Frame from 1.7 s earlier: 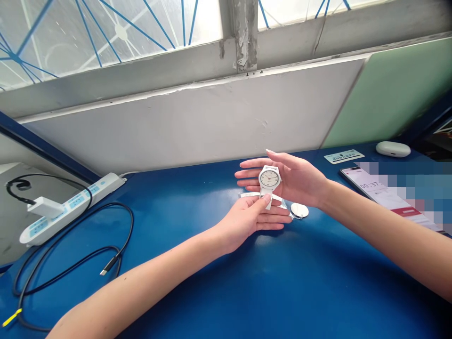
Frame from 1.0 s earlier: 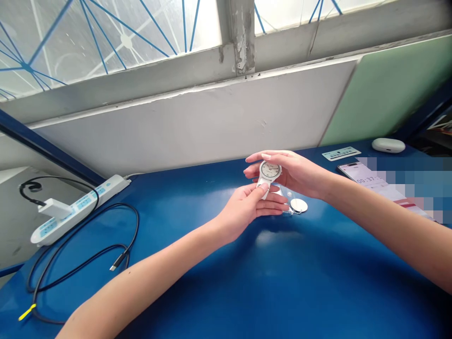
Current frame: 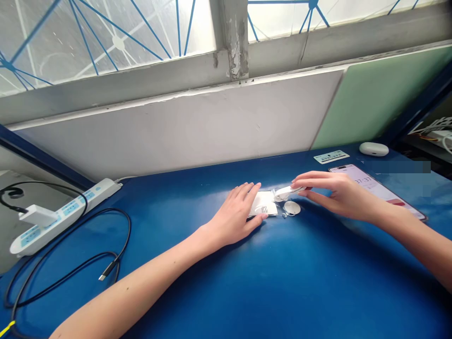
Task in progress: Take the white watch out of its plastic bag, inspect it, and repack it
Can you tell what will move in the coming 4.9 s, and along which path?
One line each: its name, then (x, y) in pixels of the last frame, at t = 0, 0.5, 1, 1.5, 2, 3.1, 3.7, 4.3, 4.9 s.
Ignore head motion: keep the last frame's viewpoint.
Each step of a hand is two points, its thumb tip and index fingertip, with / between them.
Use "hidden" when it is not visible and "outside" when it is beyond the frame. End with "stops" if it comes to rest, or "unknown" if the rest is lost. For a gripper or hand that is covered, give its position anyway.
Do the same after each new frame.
left hand: (265, 215)/(262, 187) (264, 212)/(264, 195) stops
right hand: (303, 194)/(291, 192) (304, 201)/(293, 198) (296, 205)/(283, 198) (297, 208)/(283, 188) (288, 230)/(277, 201) (289, 203)/(282, 201) (283, 214)/(271, 200) stops

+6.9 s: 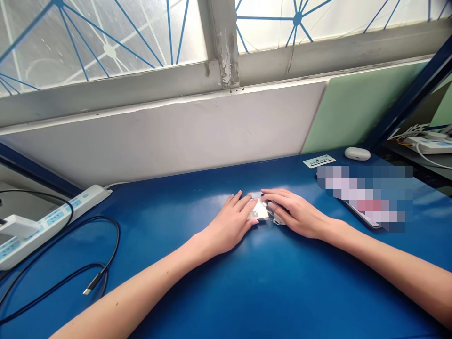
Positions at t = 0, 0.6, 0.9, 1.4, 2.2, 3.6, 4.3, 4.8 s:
white wristwatch: hidden hidden (275, 195) (263, 210) (263, 210) (262, 217) (261, 209) (263, 209)
clear plastic bag with white card and round tag: (259, 209) (261, 211) (268, 204) (263, 221) (263, 216) stops
left hand: (255, 220)/(259, 202) (255, 223)/(262, 206) (256, 236)/(257, 193) (260, 246)/(254, 190) (253, 219)/(257, 197) (259, 226)/(261, 198) (248, 211)/(252, 205) (263, 234)/(260, 199)
right hand: (272, 206)/(260, 201) (276, 208)/(269, 206) (281, 187)/(276, 192) (270, 200)/(262, 200) (269, 234)/(257, 196) (270, 235)/(254, 205) (271, 232)/(262, 194) (278, 233)/(266, 190)

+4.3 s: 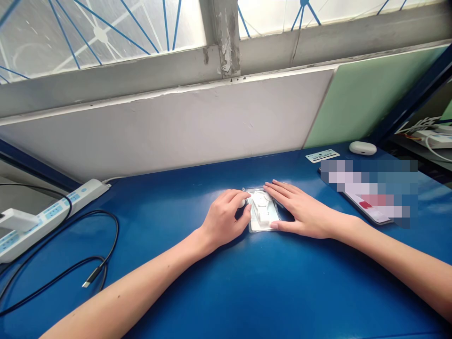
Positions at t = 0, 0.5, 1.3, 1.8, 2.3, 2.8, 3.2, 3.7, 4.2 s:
clear plastic bag with white card and round tag: (263, 211) (264, 211) (263, 210) (262, 211) (257, 202) (258, 204) (258, 204) (259, 205) (261, 207)
left hand: (248, 206)/(252, 200) (264, 229)/(260, 194) unknown
right hand: (272, 227)/(263, 188) (279, 228)/(267, 185) (278, 228)/(266, 186) (277, 227)/(263, 188) (277, 204)/(267, 195) (276, 216)/(267, 187) (275, 217)/(268, 189) (279, 219)/(267, 189) (280, 223)/(269, 192)

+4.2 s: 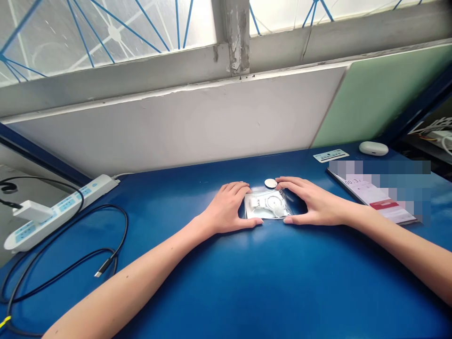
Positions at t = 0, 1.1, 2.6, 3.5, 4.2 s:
left hand: (262, 225)/(254, 194) (260, 219)/(256, 192) (260, 223)/(257, 191) (260, 216)/(248, 194) (253, 225)/(248, 195)

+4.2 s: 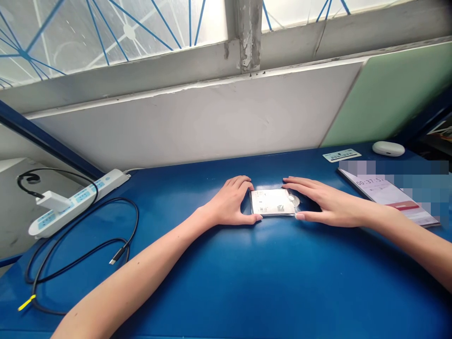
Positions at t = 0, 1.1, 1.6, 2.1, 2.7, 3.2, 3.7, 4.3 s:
left hand: (260, 222)/(255, 193) (259, 222)/(254, 197) (260, 217)/(260, 190) (267, 219)/(262, 189) (271, 222)/(265, 193) (271, 221)/(265, 194) (266, 216)/(262, 191) (271, 221)/(263, 192)
right hand: (299, 217)/(283, 186) (297, 214)/(282, 184) (293, 214)/(281, 185) (289, 206)/(280, 185) (286, 211)/(276, 194) (295, 202)/(277, 197) (298, 197)/(284, 196) (293, 201)/(282, 198)

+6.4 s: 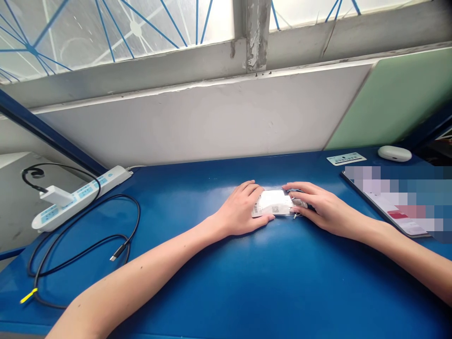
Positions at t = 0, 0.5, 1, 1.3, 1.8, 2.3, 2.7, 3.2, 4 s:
white wristwatch: (297, 202) (296, 200) (295, 198) (292, 200) (298, 198) (296, 196) (294, 192) (296, 179) (295, 202)
clear plastic bag with white card and round tag: (273, 203) (273, 202) (273, 201) (272, 202) (273, 202) (273, 201) (273, 201) (273, 202) (287, 196)
left hand: (273, 220)/(268, 196) (272, 218)/(267, 195) (271, 217)/(266, 194) (272, 219)/(267, 195) (272, 217)/(265, 196) (272, 217)/(266, 195) (272, 216)/(265, 195) (272, 221)/(268, 193) (281, 211)/(290, 190)
right hand: (295, 207)/(289, 206) (297, 204)/(288, 200) (302, 203)/(291, 195) (292, 212)/(284, 195) (297, 208)/(291, 196) (295, 204)/(287, 195) (299, 198)/(288, 192) (308, 184)/(296, 172) (300, 211)/(293, 189)

